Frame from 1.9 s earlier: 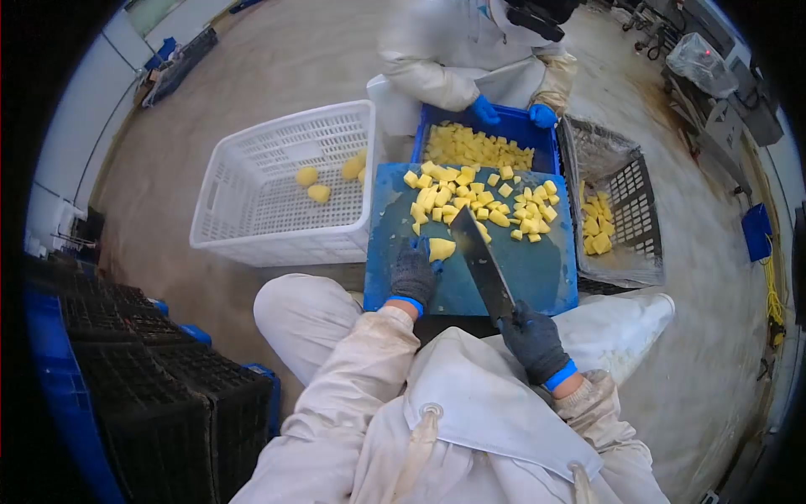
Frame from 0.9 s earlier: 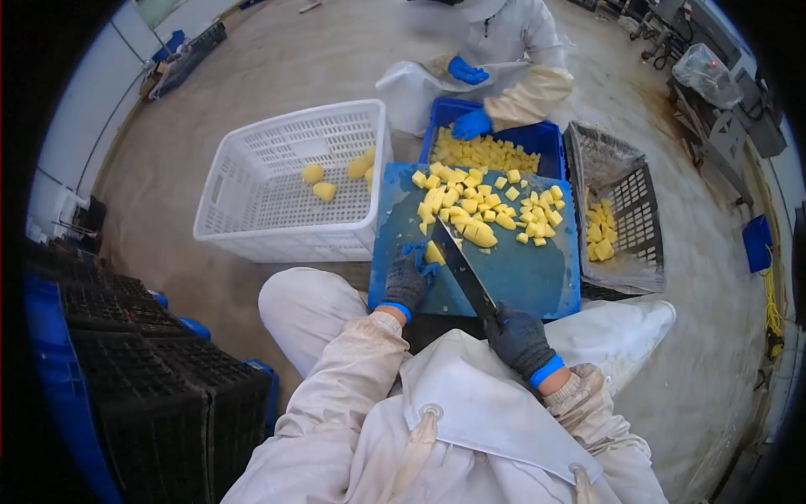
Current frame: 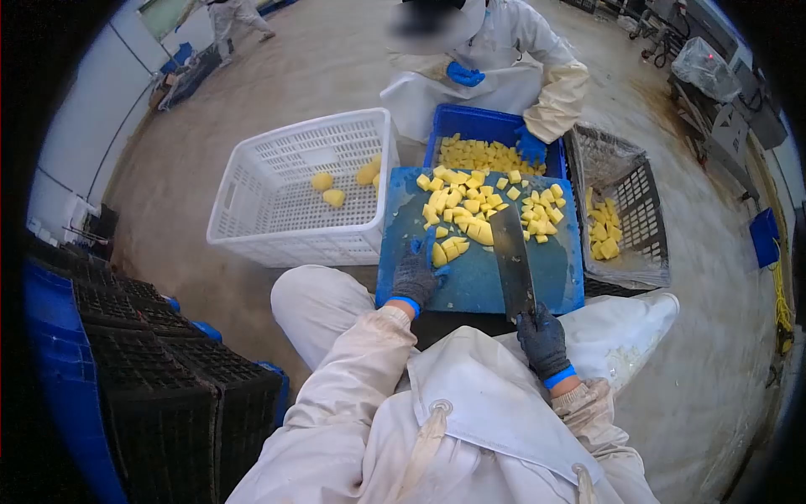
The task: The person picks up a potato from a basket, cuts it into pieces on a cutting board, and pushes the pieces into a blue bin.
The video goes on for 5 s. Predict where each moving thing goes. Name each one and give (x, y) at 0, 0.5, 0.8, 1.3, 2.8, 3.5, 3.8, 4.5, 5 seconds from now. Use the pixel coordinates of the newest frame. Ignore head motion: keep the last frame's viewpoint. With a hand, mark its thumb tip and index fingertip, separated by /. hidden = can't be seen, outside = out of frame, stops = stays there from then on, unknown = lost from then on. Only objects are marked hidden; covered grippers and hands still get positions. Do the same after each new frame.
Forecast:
cleaver knife: (513, 265) (525, 261) (528, 261) (530, 259) (502, 232) (474, 253) (469, 273) (470, 288) (464, 276)
peeled potato: hidden hidden hidden hidden hidden (376, 230) (376, 230) (374, 236) (370, 190)
left hand: (443, 266)/(432, 236) (423, 227)/(426, 209) (410, 234)/(407, 213) (441, 217)/(435, 208) (387, 199)/(388, 192) (319, 165)/(318, 156) (308, 161)/(307, 155) (397, 231)/(400, 229) (370, 208)/(371, 200)
right hand: (520, 315)/(525, 314) (527, 311)/(527, 313) (529, 310)/(528, 314) (531, 308)/(529, 312) (526, 280)/(527, 268) (508, 287)/(506, 274) stops

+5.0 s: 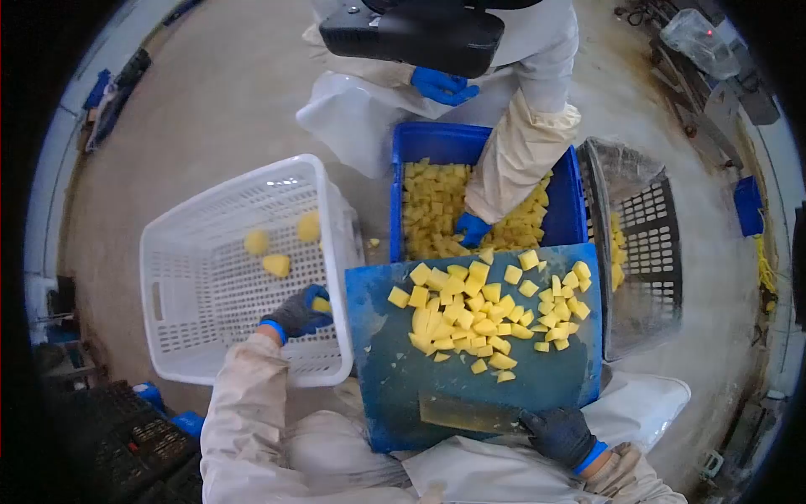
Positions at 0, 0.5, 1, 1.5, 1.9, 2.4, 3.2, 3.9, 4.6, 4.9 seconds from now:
cleaver knife: (472, 415) (491, 400) (489, 402) (489, 404) (484, 415) (475, 414) (480, 416) (481, 419) (483, 423) (479, 417)
peeled potato: (321, 305) (414, 418) (421, 405) (433, 417) (437, 424) (430, 421) (431, 422) (438, 426) (434, 423) (429, 421)
left hand: (328, 318)/(326, 297) (430, 418)/(410, 387) (428, 402)/(407, 375) (434, 401)/(412, 378) (432, 402)/(409, 376) (426, 397)/(403, 371) (427, 398)/(403, 371) (429, 401)/(408, 375) (428, 401)/(404, 371) (425, 398)/(401, 372)

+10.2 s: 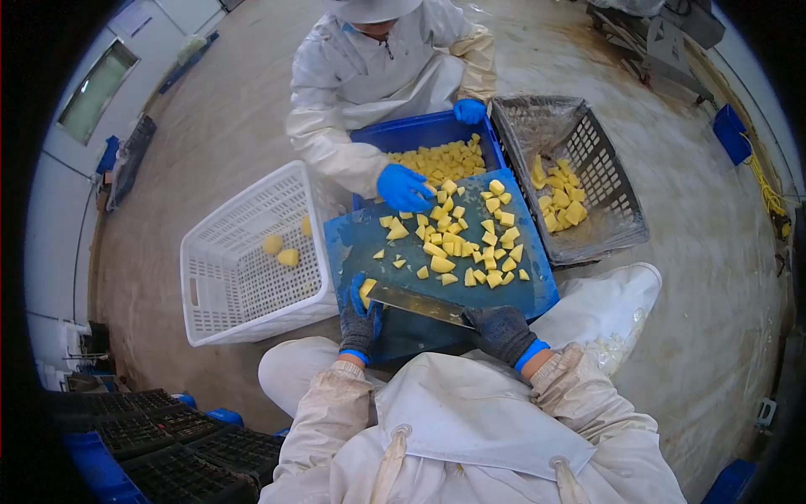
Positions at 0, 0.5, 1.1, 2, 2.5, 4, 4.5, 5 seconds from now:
cleaver knife: (421, 304) (428, 298) (424, 264) (407, 308) (423, 304) (429, 281) (395, 292) (388, 292)
pile of diced potato: (457, 241) (457, 241) (436, 252) (444, 249) (444, 249) (460, 241) stops
right hand: (474, 328)/(472, 322) (467, 329)/(471, 317) (445, 309)/(458, 303) (453, 337)/(451, 319) (464, 339)/(465, 324) (462, 326)/(467, 321) (435, 339)/(438, 326) (429, 338)/(435, 326)

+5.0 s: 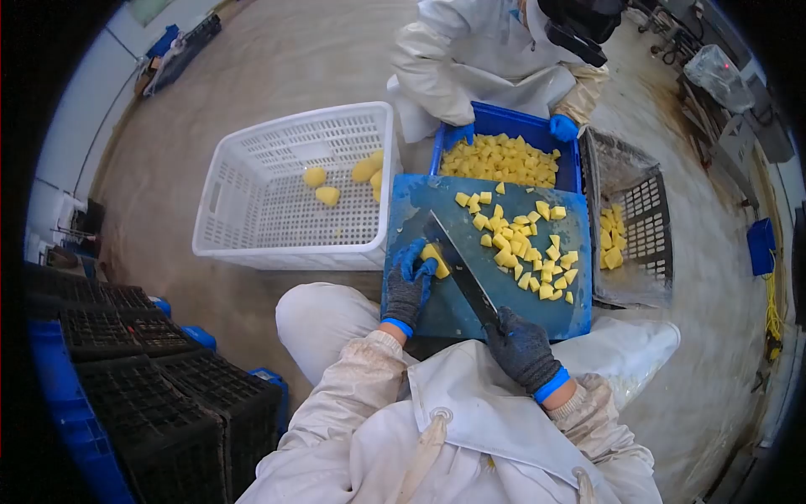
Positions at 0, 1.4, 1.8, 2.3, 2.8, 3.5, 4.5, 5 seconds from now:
cleaver knife: (462, 270) (439, 239) (413, 272) (519, 274) (487, 281) (453, 269) (492, 275) (481, 279)
peeled potato: (435, 261) (450, 250) (416, 268) (431, 263) (436, 270) (434, 269) (440, 271) (446, 267)
thick flat potato slice: hidden (455, 249) (470, 240) stops
left hand: (432, 262)/(421, 243) (444, 259)/(434, 240) (410, 278)/(404, 260) (430, 265)/(424, 242) (425, 275)/(415, 258) (424, 273)/(415, 264) (428, 277)/(439, 242) (448, 279)/(426, 255)
right hand: (490, 328)/(495, 318) (470, 290)/(468, 282) (448, 324)/(452, 311) (528, 335)/(534, 323) (513, 334)/(514, 322) (487, 313)/(492, 305) (515, 335)/(520, 330) (504, 331)/(510, 330)

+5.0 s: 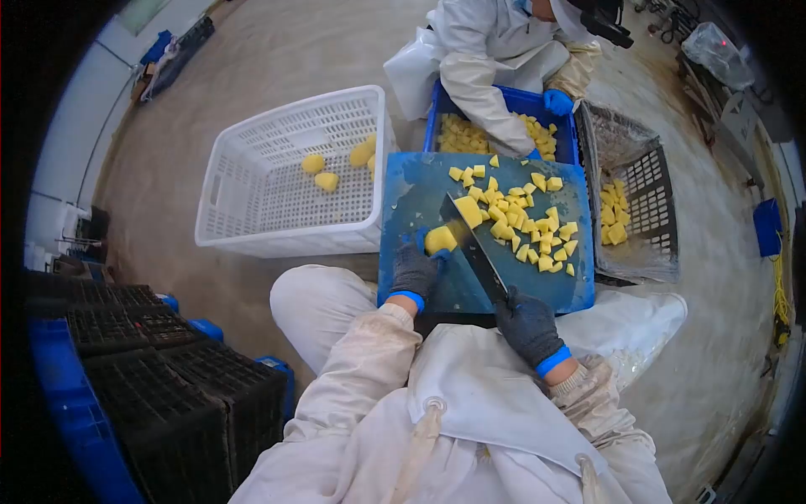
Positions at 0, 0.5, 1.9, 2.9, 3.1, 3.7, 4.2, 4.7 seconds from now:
cleaver knife: (475, 249) (471, 258) (457, 261) (534, 238) (555, 241) (476, 273) (484, 250) (467, 251)
peeled potato: (441, 241) (437, 240) (441, 243) (471, 235) (489, 228) stops
thick flat potato slice: (467, 212) (467, 212) (467, 212) (467, 212) (473, 203) (394, 200) (434, 241) (436, 238)
left hand: (444, 252)/(421, 229) (437, 254)/(421, 235) (434, 256)/(422, 235) (461, 249)/(443, 227) (482, 226)/(458, 192) (394, 198)/(398, 195) (418, 272)/(421, 247) (433, 245)/(418, 227)
right hand: (500, 302)/(507, 301) (495, 306)/(503, 306) (479, 311)/(490, 308) (538, 303)/(542, 298) (554, 305)/(556, 304) (509, 314)/(514, 312) (509, 304)/(515, 297) (494, 301)/(500, 299)

